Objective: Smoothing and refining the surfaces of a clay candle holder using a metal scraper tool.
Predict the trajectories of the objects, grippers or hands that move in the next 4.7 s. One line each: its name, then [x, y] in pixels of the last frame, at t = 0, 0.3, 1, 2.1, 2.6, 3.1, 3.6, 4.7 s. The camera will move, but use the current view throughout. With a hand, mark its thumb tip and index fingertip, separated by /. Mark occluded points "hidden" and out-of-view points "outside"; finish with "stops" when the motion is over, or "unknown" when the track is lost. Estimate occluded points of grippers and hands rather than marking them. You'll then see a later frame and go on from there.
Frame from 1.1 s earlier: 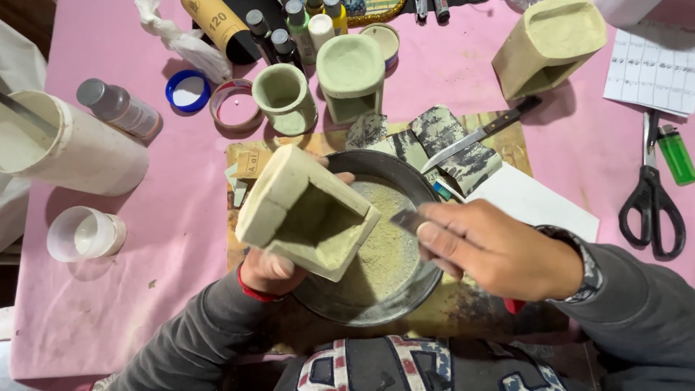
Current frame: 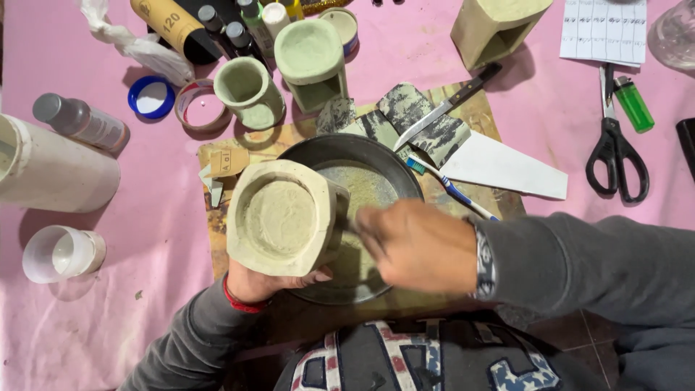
square beige clay candle holder: [286, 219] [287, 210] [288, 209] [286, 206] [286, 204] [291, 205] [285, 203] [285, 206]
flat metal scraper: [354, 228] [351, 228] [349, 226] [347, 231] [347, 215] [345, 238] [345, 209] [347, 229]
left hand: [303, 270]/[299, 210] [321, 274]/[295, 199] [321, 274]/[299, 197] [319, 271]/[299, 197] [315, 273]/[295, 181] [321, 272]/[292, 170] [317, 270]/[287, 172] [314, 273]/[290, 182]
right hand: [365, 243]/[378, 242] [357, 239]/[371, 242] [350, 236]/[364, 242] [348, 243]/[362, 249] [363, 236]/[369, 236] [348, 246]/[361, 252] [358, 223]/[368, 230] [352, 258]/[366, 248]

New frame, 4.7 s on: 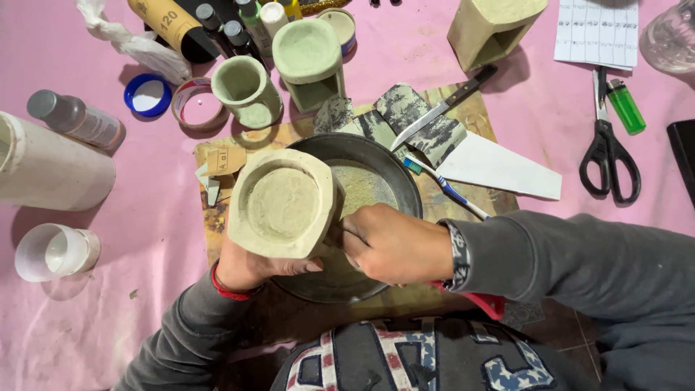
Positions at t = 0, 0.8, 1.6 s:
square beige clay candle holder: [285, 205] [281, 200] [313, 223]
left hand: [313, 272]/[289, 182] [312, 268]/[294, 186] [319, 238]/[287, 174]
right hand: [351, 257]/[364, 247] [345, 243]/[359, 254] [394, 228]/[393, 218]

